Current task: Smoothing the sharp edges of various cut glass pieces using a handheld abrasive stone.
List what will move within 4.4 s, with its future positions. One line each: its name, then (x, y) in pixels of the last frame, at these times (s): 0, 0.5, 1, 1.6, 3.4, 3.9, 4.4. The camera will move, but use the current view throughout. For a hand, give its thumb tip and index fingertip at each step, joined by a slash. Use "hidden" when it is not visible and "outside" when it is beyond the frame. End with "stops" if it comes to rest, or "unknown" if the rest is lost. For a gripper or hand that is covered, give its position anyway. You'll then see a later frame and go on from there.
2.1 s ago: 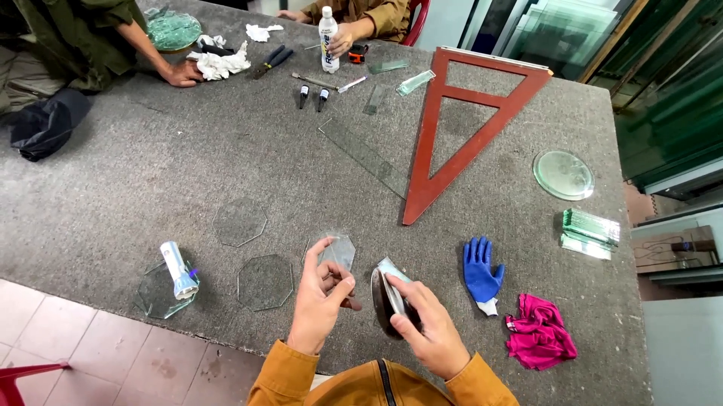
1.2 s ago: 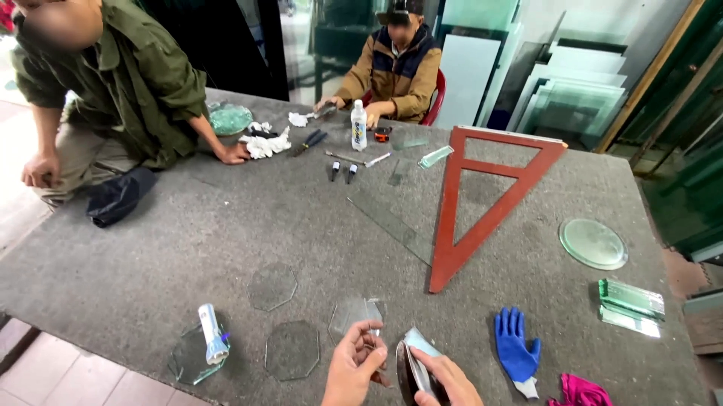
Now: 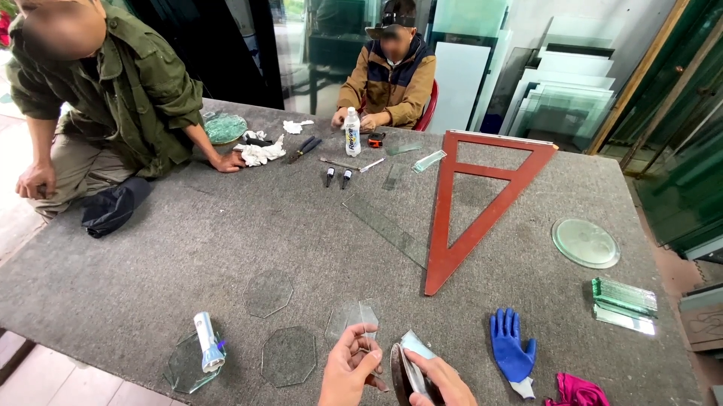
round abrasive stone: (407, 376) (407, 376) (407, 376) (414, 352) hidden hidden hidden
small rectangular glass piece: (367, 334) (367, 334) (368, 335) (391, 376) hidden hidden hidden
left hand: (379, 350)/(377, 329) (379, 350)/(377, 329) (379, 350)/(377, 330) (393, 366)/(395, 346) unknown
right hand: (410, 392)/(405, 350) (410, 392)/(404, 350) (412, 393)/(406, 351) (415, 373)/(413, 332) outside unknown

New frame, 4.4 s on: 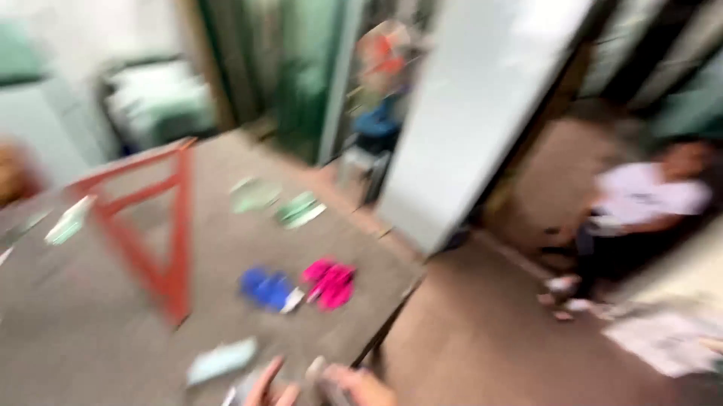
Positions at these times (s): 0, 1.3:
left hand: (310, 362)/(301, 334) outside/(247, 384)

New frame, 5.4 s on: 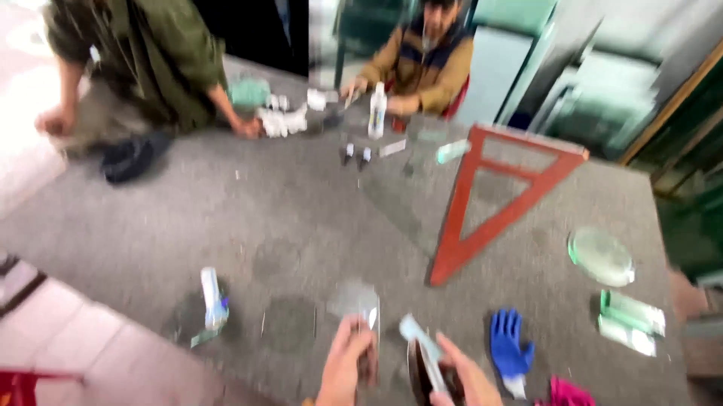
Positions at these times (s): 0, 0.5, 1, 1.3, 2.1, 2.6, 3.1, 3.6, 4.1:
round abrasive stone: (427, 371) (452, 386) (419, 370) (422, 371) (420, 369) (426, 378) (432, 351) (433, 335) (427, 339)
small rectangular glass piece: (368, 329) (367, 341) (369, 342) (381, 337) (387, 325) (381, 332) (405, 362) (406, 351) (400, 354)
left hand: (371, 339)/(369, 343) (369, 336)/(370, 334) (366, 333)/(367, 328) (392, 328)/(392, 317) (396, 326)/(395, 314) (384, 326)/(383, 314) (408, 354)/(408, 338) stops
right hand: (441, 383)/(439, 342) (482, 398)/(490, 360) (427, 393)/(439, 335) (433, 393)/(432, 342) (421, 386)/(424, 345) (431, 396)/(433, 351) (434, 374)/(434, 334) (440, 358)/(442, 314) (435, 355)/(437, 312)

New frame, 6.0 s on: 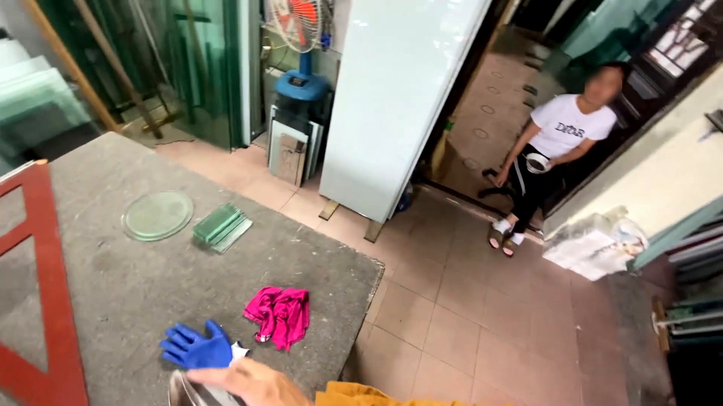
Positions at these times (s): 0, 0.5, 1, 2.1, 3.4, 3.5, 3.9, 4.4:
round abrasive stone: (192, 391) outside outside outside outside outside outside outside

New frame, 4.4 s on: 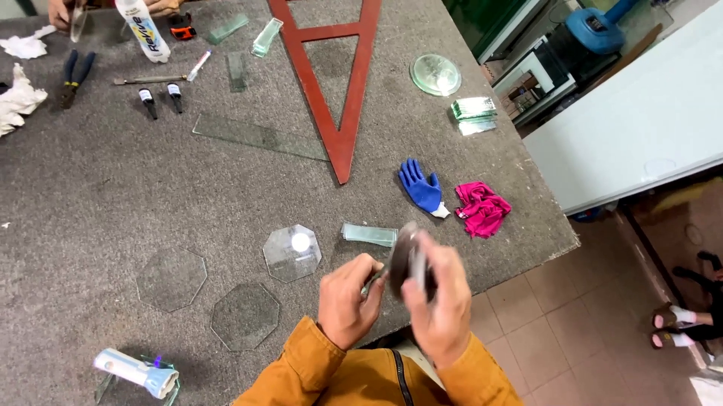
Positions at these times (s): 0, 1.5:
round abrasive stone: (408, 263) (393, 288)
small rectangular glass piece: (374, 281) (338, 272)
left hand: (380, 272)/(375, 285) (338, 278)/(347, 279)
right hand: (412, 282)/(418, 244) (399, 298)/(390, 258)

